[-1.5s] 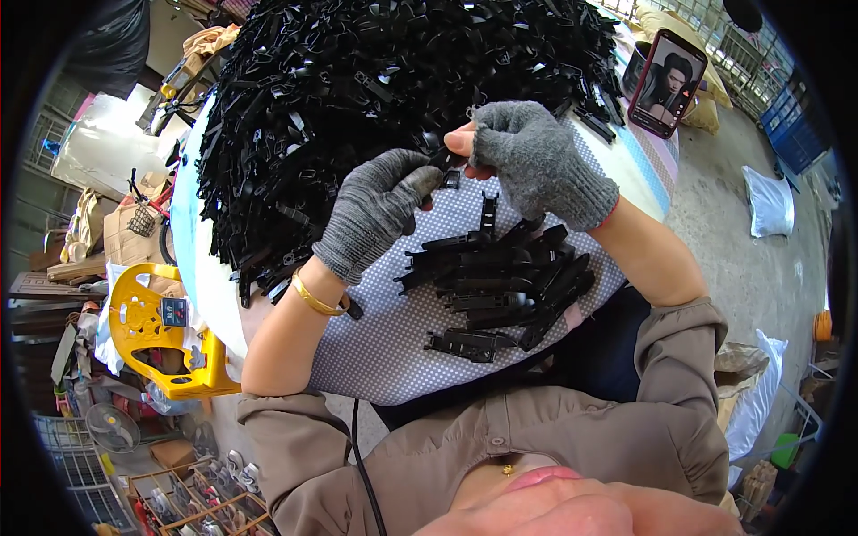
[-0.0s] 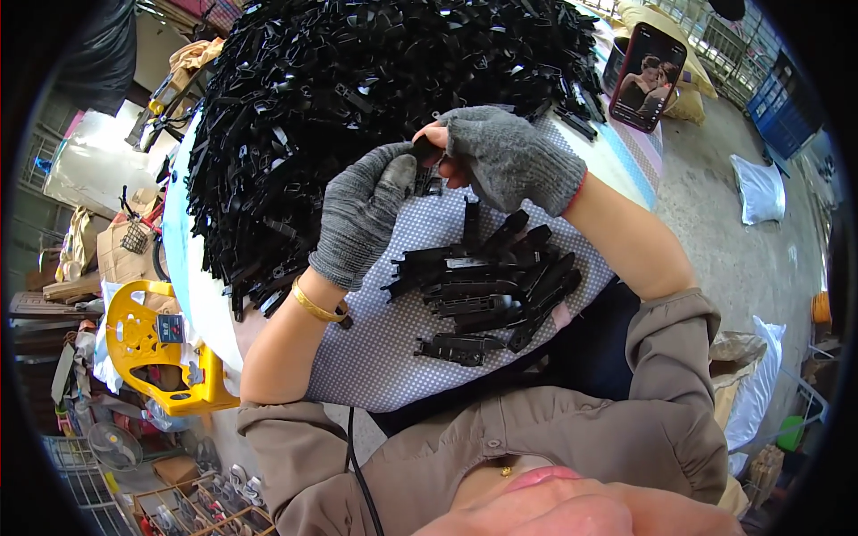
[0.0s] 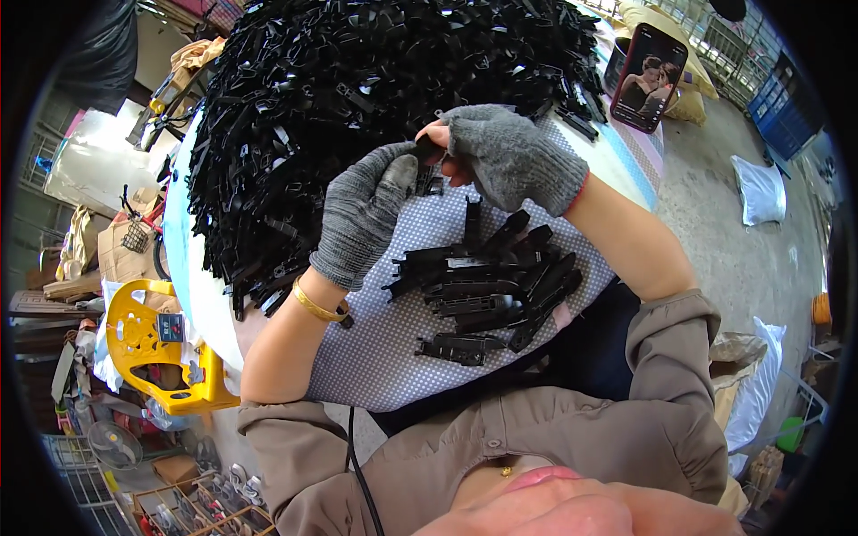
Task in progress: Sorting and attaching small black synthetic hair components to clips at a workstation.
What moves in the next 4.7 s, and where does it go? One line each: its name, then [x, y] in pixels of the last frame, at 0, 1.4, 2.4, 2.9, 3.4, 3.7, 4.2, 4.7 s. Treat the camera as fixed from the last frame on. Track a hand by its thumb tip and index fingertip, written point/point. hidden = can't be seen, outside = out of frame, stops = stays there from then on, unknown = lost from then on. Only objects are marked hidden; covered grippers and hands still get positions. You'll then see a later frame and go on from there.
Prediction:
black plastic hair clip: [425, 153] [460, 167] hidden hidden hidden hidden hidden hidden
black plastic hair clip: hidden hidden [418, 180] [430, 172] [425, 162] [425, 167] [426, 174] [426, 159]
left hand: [411, 161]/[414, 152] [449, 181]/[449, 171] [408, 189]/[412, 189] [417, 189]/[422, 183] [411, 173]/[420, 174] [410, 173]/[421, 175] [415, 176]/[427, 177] [412, 176]/[408, 172]
right hand: [431, 126]/[424, 142] [460, 85]/[407, 120] [445, 200]/[438, 172] [438, 150]/[424, 150] [436, 138]/[428, 133] [432, 146]/[429, 142] [431, 144]/[428, 151] [437, 146]/[445, 155]

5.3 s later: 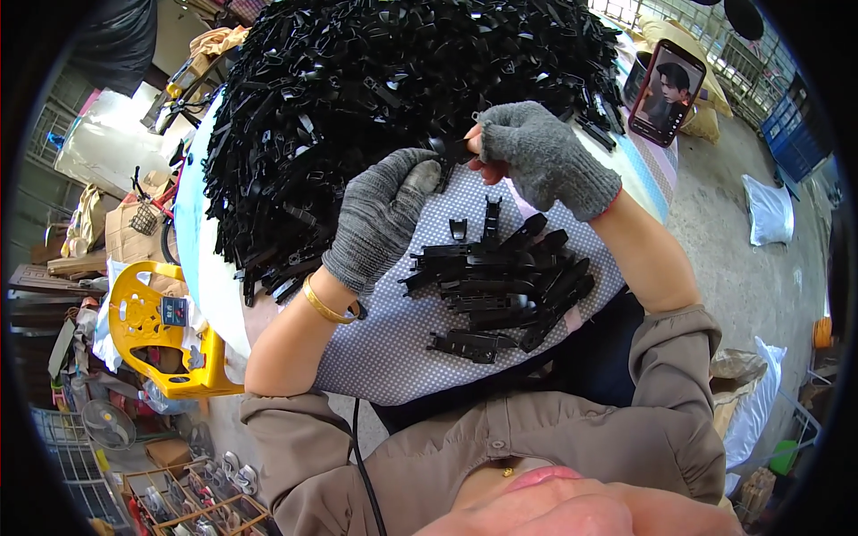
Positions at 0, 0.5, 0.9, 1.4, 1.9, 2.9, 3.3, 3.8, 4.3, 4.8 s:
black plastic hair clip: [453, 155] [452, 160] [480, 191] [461, 168] [476, 264] hidden hidden hidden hidden hidden
black plastic hair clip: hidden hidden hidden hidden hidden [444, 171] [442, 175] [449, 163] [444, 168] [475, 204]
small black clip lever: [457, 229] [457, 229] [457, 229] [457, 229] [461, 212] hidden hidden hidden hidden hidden
left hand: [427, 170]/[434, 166] [432, 175]/[436, 170] [469, 200]/[473, 185] [451, 182]/[454, 178] [457, 282]/[471, 244] [426, 187]/[424, 166] [407, 220]/[418, 192] [431, 183]/[440, 171] [426, 181]/[437, 180] [478, 212]/[482, 192]
right hand: [466, 137]/[468, 147] [464, 150]/[471, 157] [443, 161]/[425, 179] [480, 103]/[462, 130] [468, 205]/[465, 196] [457, 162]/[464, 155] [461, 149]/[468, 147] [466, 137]/[462, 150] [459, 151]/[458, 160] [434, 139]/[410, 184]

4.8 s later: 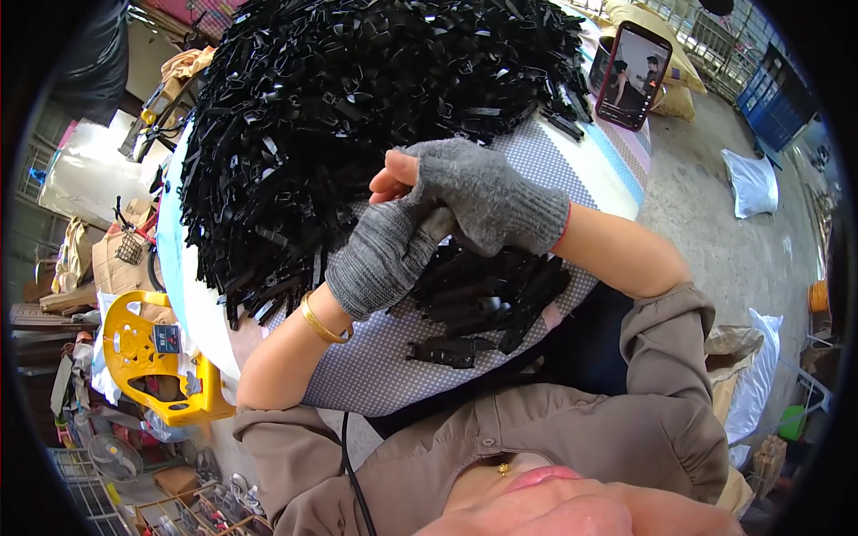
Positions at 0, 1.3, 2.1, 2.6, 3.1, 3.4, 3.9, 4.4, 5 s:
black plastic hair clip: hidden [395, 160] [412, 168] [413, 169] [412, 171] [411, 170] [440, 191] [458, 193] hidden
left hand: [447, 215]/[451, 194] [389, 187]/[377, 173] [398, 187]/[406, 167] [395, 184]/[409, 175] [395, 188]/[406, 174] [396, 185]/[408, 172] [419, 204]/[429, 196] [449, 218]/[452, 198] [416, 197]/[428, 172]
right hand: [392, 148]/[377, 193] [426, 163]/[419, 146] [422, 144]/[416, 143] [423, 144]/[419, 145] [424, 141]/[419, 143] [424, 143]/[419, 145] [408, 133]/[399, 170] [453, 77]/[393, 137] [450, 148]/[458, 135]

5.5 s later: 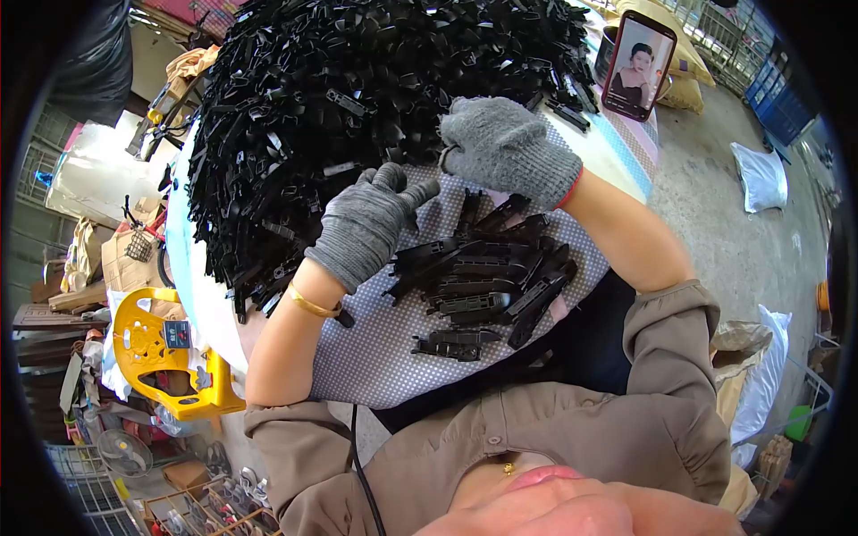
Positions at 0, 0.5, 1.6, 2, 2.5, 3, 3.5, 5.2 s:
black plastic hair clip: hidden [408, 184] [421, 155] [423, 158] [455, 189] hidden hidden hidden
black plastic hair clip: hidden hidden hidden hidden hidden hidden [407, 162] [450, 196]
left hand: [397, 207]/[427, 188] [381, 204]/[395, 182] [408, 175]/[417, 164] [409, 176]/[417, 170] [458, 203]/[458, 199] [423, 186]/[431, 183] [388, 168]/[406, 170] [451, 211]/[455, 184]
right hand: [448, 156]/[460, 139] [444, 198]/[436, 177] [429, 116]/[426, 126] [427, 125]/[429, 141] [416, 119]/[397, 175] [475, 177]/[491, 159] [426, 173]/[429, 153] [395, 141]/[389, 193]

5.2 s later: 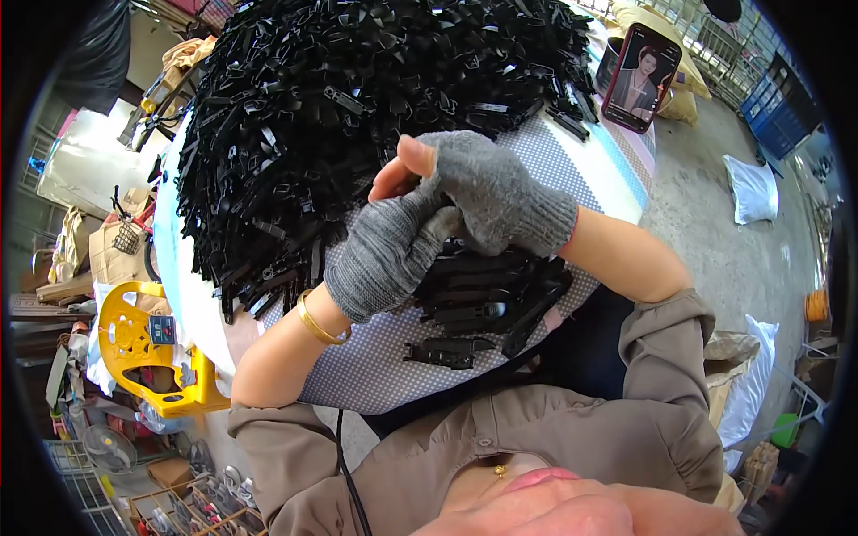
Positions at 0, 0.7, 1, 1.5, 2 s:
flat black clip piece: hidden [297, 310] [322, 293] [343, 260] hidden
left hand: [450, 217]/[453, 189] [357, 309]/[314, 238] [350, 266]/[325, 212] [364, 208]/[373, 179] [371, 201]/[371, 172]
right hand: [397, 142]/[386, 196] [406, 192]/[406, 177] [409, 195]/[414, 178] [432, 196]/[421, 174] [426, 185]/[421, 181]

